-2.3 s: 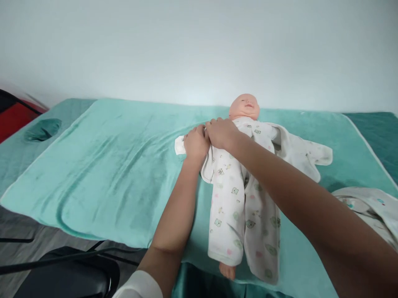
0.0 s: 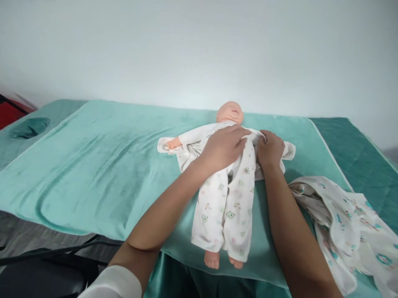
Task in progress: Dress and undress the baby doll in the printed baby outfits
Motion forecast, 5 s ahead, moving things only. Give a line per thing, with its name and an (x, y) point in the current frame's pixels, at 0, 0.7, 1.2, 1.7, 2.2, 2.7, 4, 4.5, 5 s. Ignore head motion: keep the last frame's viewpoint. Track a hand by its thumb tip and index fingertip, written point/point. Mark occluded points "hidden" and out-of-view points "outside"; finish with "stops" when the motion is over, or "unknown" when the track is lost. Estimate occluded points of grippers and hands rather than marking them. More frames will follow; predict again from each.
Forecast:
baby doll: (228, 157) (225, 151) (222, 149) (220, 149) (213, 148) (216, 152) (211, 149) stops
white baby top with green print: (264, 157) (258, 163) (257, 160) (255, 161) (253, 158) (257, 157) (261, 161) stops
baby pants with green and pink print: (225, 199) (225, 199) (225, 199) (225, 199) (225, 199) (225, 199) (218, 194) stops
left hand: (240, 140)/(247, 137) (255, 141)/(254, 139) (248, 137)/(252, 135) (254, 139)/(256, 139) (239, 127)/(248, 123) (247, 133)/(255, 126) (208, 139)/(205, 142) (205, 139)/(204, 141) (202, 139)/(199, 141)
right hand: (263, 139)/(261, 132) (265, 141)/(265, 137) (267, 139)/(266, 138) (265, 137)/(266, 139) (274, 137)/(277, 140) (281, 138)/(282, 135) (215, 141)/(222, 133) (216, 142)/(226, 142) (242, 149)/(252, 164)

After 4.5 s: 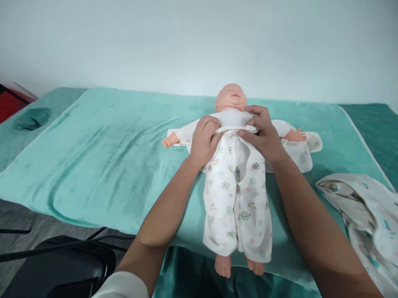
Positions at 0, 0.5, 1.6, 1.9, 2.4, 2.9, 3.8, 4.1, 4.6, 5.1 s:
baby pants with green and pink print: (237, 193) (236, 193) (237, 200) (234, 207) (233, 184) (233, 178) (233, 190) (235, 191) (234, 193) (241, 203)
left hand: (223, 130)/(220, 132) (219, 130)/(215, 132) (217, 164)/(210, 158) (213, 163)/(210, 166) (215, 141)/(212, 140) (221, 149)/(214, 156) (222, 166)/(214, 174) (231, 182)/(220, 180) (227, 179)/(219, 180) (238, 236)/(226, 212)
right hand: (237, 134)/(247, 134) (268, 142)/(277, 159) (260, 153)/(267, 164) (255, 179)/(262, 186) (250, 151)/(256, 154) (254, 143)/(257, 147) (242, 187)/(251, 177) (247, 181)/(253, 177) (235, 232)/(248, 198) (242, 222)/(254, 209)

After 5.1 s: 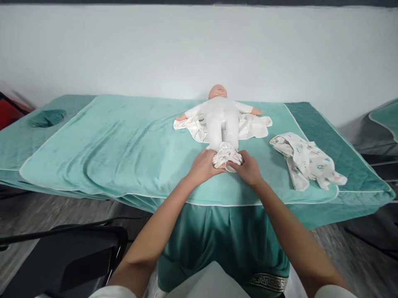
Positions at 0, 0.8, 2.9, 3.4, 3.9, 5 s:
baby doll: (221, 114) (221, 114) (213, 113) (155, 106) (157, 111) (157, 111)
white baby top with green print: (249, 127) (249, 127) (249, 127) (249, 127) (249, 127) (217, 143)
baby pants with green and pink print: (227, 156) (237, 152) (189, 148) (189, 148) (189, 148) (212, 144)
left hand: (226, 170)/(218, 159) (182, 158)/(188, 143) (203, 99)/(205, 105) (146, 101)/(152, 108) (161, 118)/(156, 112) (216, 109)/(210, 90)
right hand: (228, 162)/(235, 157) (273, 153)/(258, 138) (208, 87)/(214, 91) unknown

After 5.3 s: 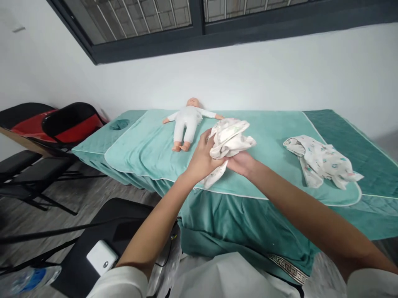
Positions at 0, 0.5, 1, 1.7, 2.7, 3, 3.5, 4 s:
white baby top with green print: (229, 139) (143, 174) (114, 225) (116, 231) stops
baby pants with green and pink print: (225, 144) (141, 180) (112, 233) (116, 232) stops
white baby top with teal print: (322, 160) (322, 160) (322, 160) (322, 160) (272, 153) (258, 145) (256, 150) (255, 151)
left hand: (229, 159)/(221, 132) (135, 174)/(136, 166) (109, 230)/(112, 218) (150, 209)/(152, 200) (247, 140)/(247, 136) (230, 130)/(231, 131) (231, 130)/(233, 133) (234, 133)/(234, 137)
right hand: (220, 136)/(212, 136) (233, 207)/(224, 198) (267, 244)/(255, 237) (261, 264)/(255, 257) (265, 142)/(267, 133) (233, 133)/(233, 123) (238, 137)/(238, 132) (241, 139)/(241, 137)

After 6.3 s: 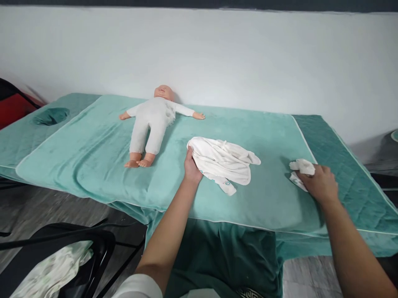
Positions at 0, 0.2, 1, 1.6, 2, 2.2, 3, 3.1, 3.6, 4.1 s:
white baby top with teal print: (223, 161) (224, 161) (223, 159) (241, 133) (241, 149) (234, 146) (232, 159) (226, 162) (227, 162) (227, 152)
crumpled white printed baby pants: (302, 173) (304, 172) (313, 176) stops
left hand: (192, 144)/(200, 141) (196, 144)/(201, 141) (228, 116)/(218, 126) (204, 103)/(211, 103) (202, 107)/(205, 105) (204, 108)/(206, 105) (196, 132)/(192, 130) (206, 143)/(208, 137) (218, 146)/(214, 138) (220, 137)/(214, 124)
right hand: (300, 169)/(310, 169) (295, 174)/(312, 163) (235, 124)/(232, 121) (287, 110)/(276, 111) (272, 131)/(278, 123) (284, 124)/(274, 118) (265, 139)/(259, 130) (239, 151)/(234, 141) (227, 147)/(233, 140) (231, 139)/(235, 125)

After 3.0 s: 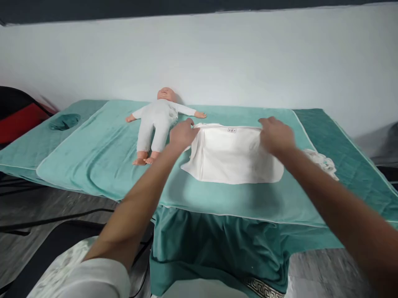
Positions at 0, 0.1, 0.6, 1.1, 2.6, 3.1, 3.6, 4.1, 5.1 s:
white baby top with teal print: (233, 154) (227, 157) (229, 158) (228, 148) (226, 145) (227, 146) (228, 146) (225, 149) (227, 143)
left hand: (198, 130)/(194, 128) (208, 139)/(209, 135) (219, 142)/(215, 135) (221, 134)/(215, 122) (219, 164)/(216, 165) (216, 162)/(214, 165) (215, 161)/(214, 163) (240, 169)/(241, 166) (140, 142)/(135, 137)
right hand: (264, 133)/(258, 125) (240, 146)/(234, 137) (229, 143)/(234, 136) (232, 135)/(236, 122) (239, 165)/(238, 166) (268, 144)/(273, 145) (282, 130)/(286, 129) (274, 133)/(280, 127) (197, 128)/(197, 122)

